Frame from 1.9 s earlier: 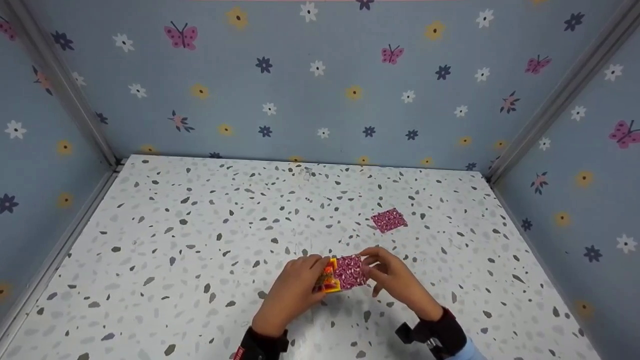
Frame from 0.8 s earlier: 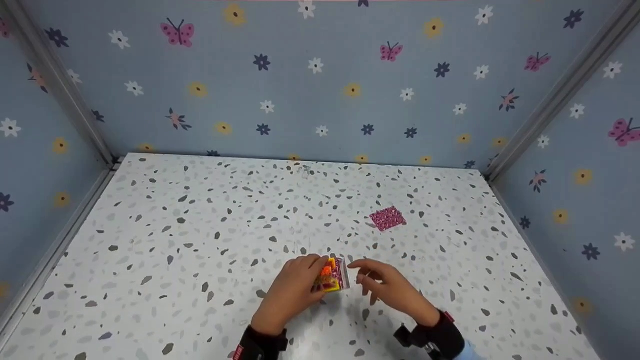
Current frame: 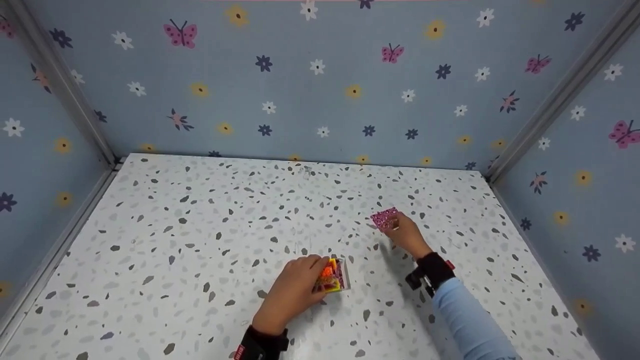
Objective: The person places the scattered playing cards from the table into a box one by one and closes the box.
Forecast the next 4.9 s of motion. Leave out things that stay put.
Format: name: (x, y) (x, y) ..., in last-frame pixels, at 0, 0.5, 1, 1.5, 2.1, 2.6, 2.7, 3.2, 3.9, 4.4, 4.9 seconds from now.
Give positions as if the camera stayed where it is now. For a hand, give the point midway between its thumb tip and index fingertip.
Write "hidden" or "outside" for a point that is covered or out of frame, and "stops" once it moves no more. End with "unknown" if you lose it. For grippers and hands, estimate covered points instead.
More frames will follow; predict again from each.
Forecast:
pink patterned playing card: (388, 219) (388, 218) (387, 218) (386, 225) (386, 224) (381, 228) (380, 229) (372, 237) (361, 259) (356, 267) (344, 271)
right hand: (378, 220) (385, 209) (384, 214) (388, 217) (386, 217) (383, 217) (382, 218) (375, 223) (364, 246) (355, 253) (350, 249)

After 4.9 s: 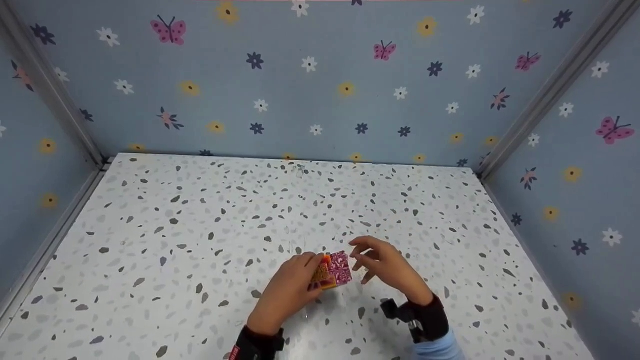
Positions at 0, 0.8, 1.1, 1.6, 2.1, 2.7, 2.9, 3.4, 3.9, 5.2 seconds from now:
right hand: (344, 247) (333, 251) (336, 246) (334, 259) (334, 269) (331, 264) (330, 258) (327, 255) (324, 258) (322, 256)

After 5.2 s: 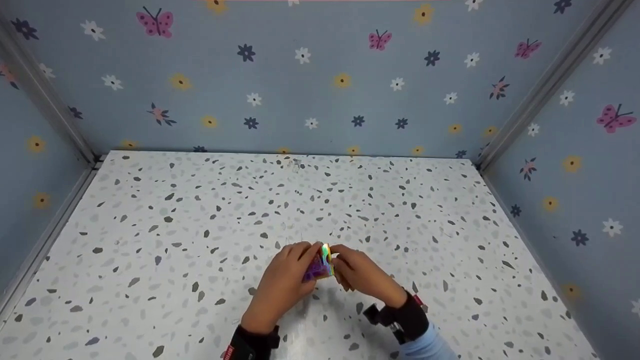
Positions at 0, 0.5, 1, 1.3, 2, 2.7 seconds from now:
left hand: (311, 256) (315, 258) (318, 260) (319, 257) (299, 248) unknown
right hand: (319, 253) (321, 252) (321, 256) (323, 253) (333, 244) unknown

